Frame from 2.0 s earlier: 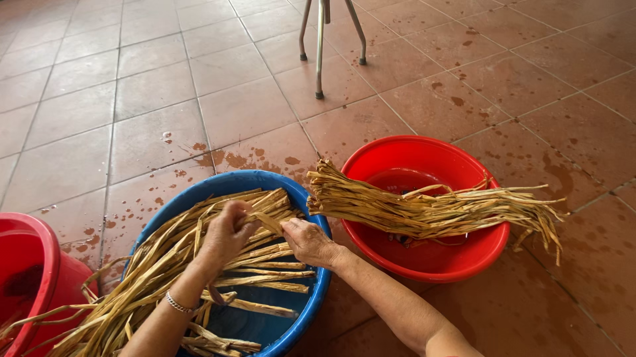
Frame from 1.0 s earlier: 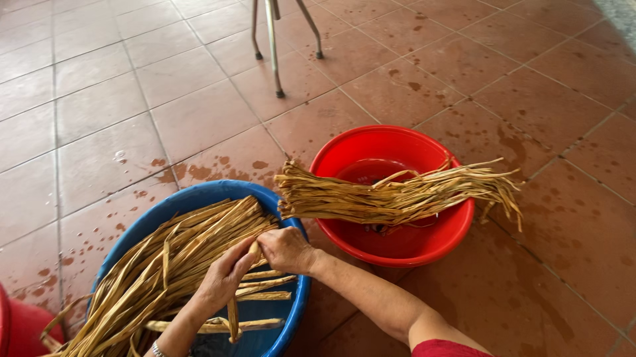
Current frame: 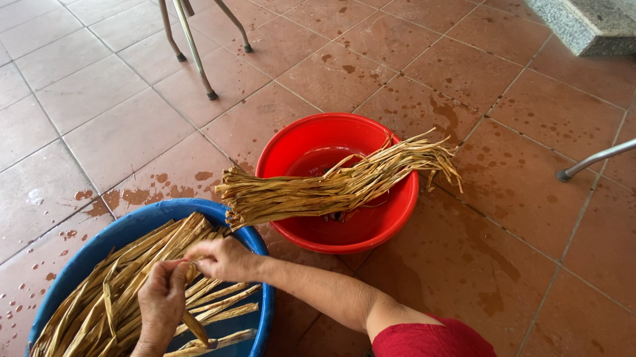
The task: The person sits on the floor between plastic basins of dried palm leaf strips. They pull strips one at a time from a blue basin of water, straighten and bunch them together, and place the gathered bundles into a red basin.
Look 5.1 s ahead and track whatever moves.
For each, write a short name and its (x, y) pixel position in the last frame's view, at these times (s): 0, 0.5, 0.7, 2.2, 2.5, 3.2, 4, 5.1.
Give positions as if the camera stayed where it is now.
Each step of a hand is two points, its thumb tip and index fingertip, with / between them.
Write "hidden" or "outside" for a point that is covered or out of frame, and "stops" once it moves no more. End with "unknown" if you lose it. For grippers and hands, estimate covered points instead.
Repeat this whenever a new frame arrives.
small bunch of dried palm strips: (189, 276) (191, 239) (193, 243) (308, 233) (299, 232) (218, 326) (220, 324) (185, 268)
left hand: (185, 266)/(185, 266) (182, 251)/(200, 252) (188, 246)/(204, 247) (229, 343)/(229, 343) outside (186, 339)/(187, 341) (164, 289)/(160, 255) (157, 268)/(148, 258)
right hand: (200, 265)/(189, 258) (198, 202)/(191, 204) (196, 198)/(186, 205) (373, 123)/(366, 125) unknown

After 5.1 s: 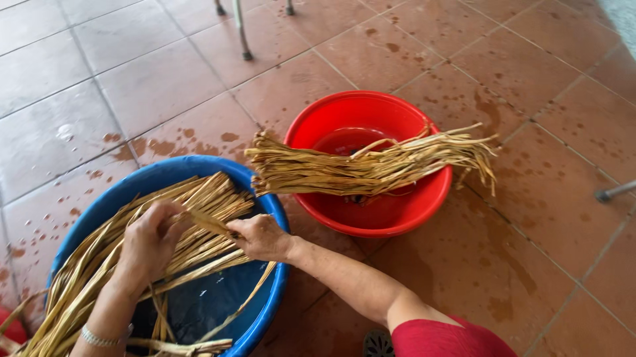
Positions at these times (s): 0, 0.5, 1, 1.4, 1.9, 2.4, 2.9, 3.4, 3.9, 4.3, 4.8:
small bunch of dried palm strips: (214, 224) (213, 224) (214, 232) (221, 237) (218, 240) (221, 209) (244, 206) (245, 224) (282, 200) (308, 204) (334, 214)
left hand: (188, 220)/(180, 209) (195, 234)/(199, 238) (195, 240)/(193, 238) (208, 241)/(216, 226) (219, 239)/(218, 234) (212, 225)/(202, 200) (202, 239)/(204, 234) (240, 225)/(250, 227) (270, 220)/(280, 231) (271, 254)/(277, 266) (239, 308)/(238, 310)
right hand: (230, 238)/(226, 227) (231, 230)/(225, 219) (228, 238)/(226, 229) (226, 241)/(221, 231) (232, 243)/(229, 238) (229, 204)/(224, 191) (282, 152)/(275, 161) (261, 167)/(249, 172) (311, 129)/(303, 142) (369, 112)/(360, 122) (431, 114)/(420, 119)

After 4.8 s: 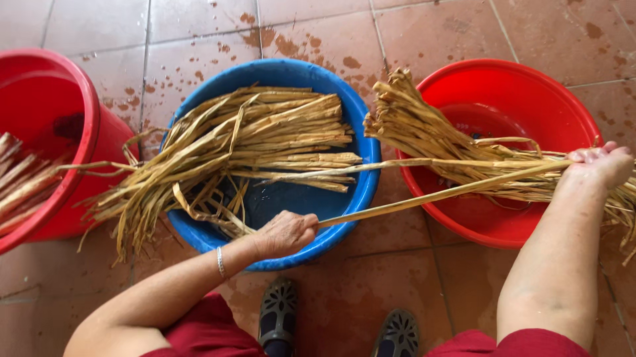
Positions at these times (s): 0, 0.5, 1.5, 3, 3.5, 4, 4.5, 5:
small bunch of dried palm strips: (442, 191) (371, 166) (357, 178) (420, 174) (418, 175) (381, 163) (356, 177) (358, 164)
left hand: (312, 227)/(309, 229) (270, 203)/(267, 206) (320, 172)/(315, 169) (350, 208)/(347, 208) (286, 216)/(282, 211) (275, 224)/(274, 218) (305, 203)/(303, 203) (364, 128)/(369, 138)
right hand: (634, 136)/(615, 135) (485, 99)/(454, 106) (377, 125)/(367, 125) (532, 124)/(524, 123) (592, 133)/(588, 130) (483, 101)/(472, 117) (374, 123)/(375, 120) (376, 124)/(376, 99)

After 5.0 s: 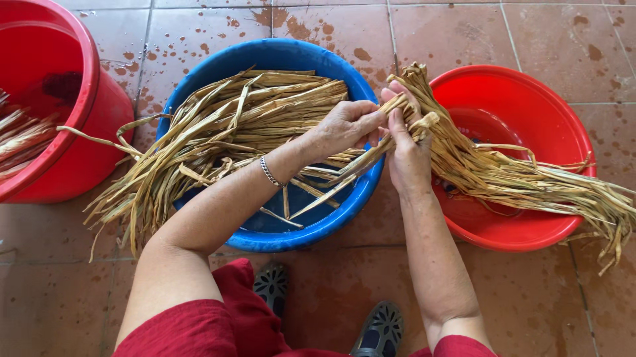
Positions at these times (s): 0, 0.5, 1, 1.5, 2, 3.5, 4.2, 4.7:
small bunch of dried palm strips: (373, 151) (407, 141) (420, 141) (402, 142) (414, 136) (404, 125) (396, 137) (371, 149)
left hand: (384, 115)/(386, 126) (411, 124)/(408, 136) (405, 108)/(404, 120) (408, 116)/(406, 132) (407, 150)/(400, 158) (311, 208)/(337, 195) (321, 161)/(318, 163) (381, 108)/(386, 110)
right hand: (398, 111)/(399, 87) (474, 91)/(462, 81) (477, 94)/(460, 76) (433, 97)/(410, 96) (471, 99)/(459, 102) (562, 117)/(539, 96) (489, 96)/(472, 94) (385, 103)/(378, 96)

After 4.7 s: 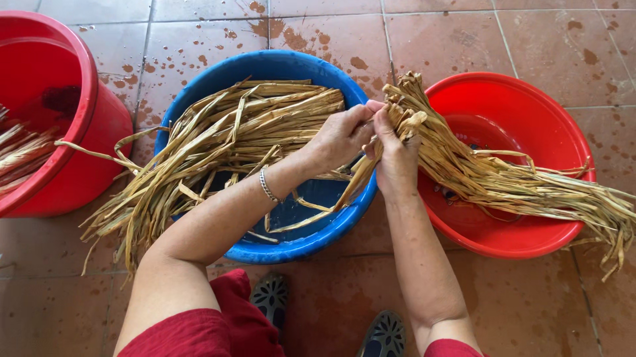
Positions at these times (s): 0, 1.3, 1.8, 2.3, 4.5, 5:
small bunch of dried palm strips: (368, 161) (425, 171) (434, 213) (414, 186) (420, 172) (431, 144)
left hand: (377, 120)/(381, 121) (266, 220)/(264, 219) (327, 151)/(332, 150) (329, 173)/(332, 168) (254, 217)/(249, 212) (431, 209)/(425, 111)
right hand: (380, 115)/(373, 108) (607, 135)/(588, 134) (592, 169)/(582, 192) (492, 110)/(492, 115) unknown

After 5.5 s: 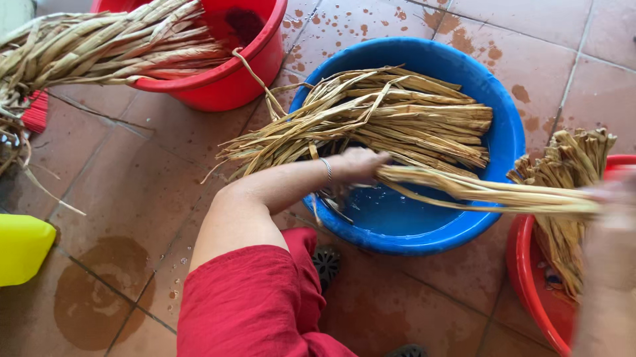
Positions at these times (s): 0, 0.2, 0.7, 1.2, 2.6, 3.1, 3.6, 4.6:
small bunch of dried palm strips: (477, 193) (418, 154) (377, 189) (484, 173) (535, 197) (512, 92) outside outside
left hand: (379, 182)/(386, 164) (361, 138)/(367, 134) (374, 191)/(377, 184) (466, 181)/(494, 135) outside/(634, 175) unknown
right hand: (575, 182)/(574, 177) (451, 178)/(447, 173) (406, 220)/(392, 215) (501, 133)/(487, 138) (456, 192)/(465, 177) (465, 198)/(465, 194) outside (606, 232)/outside

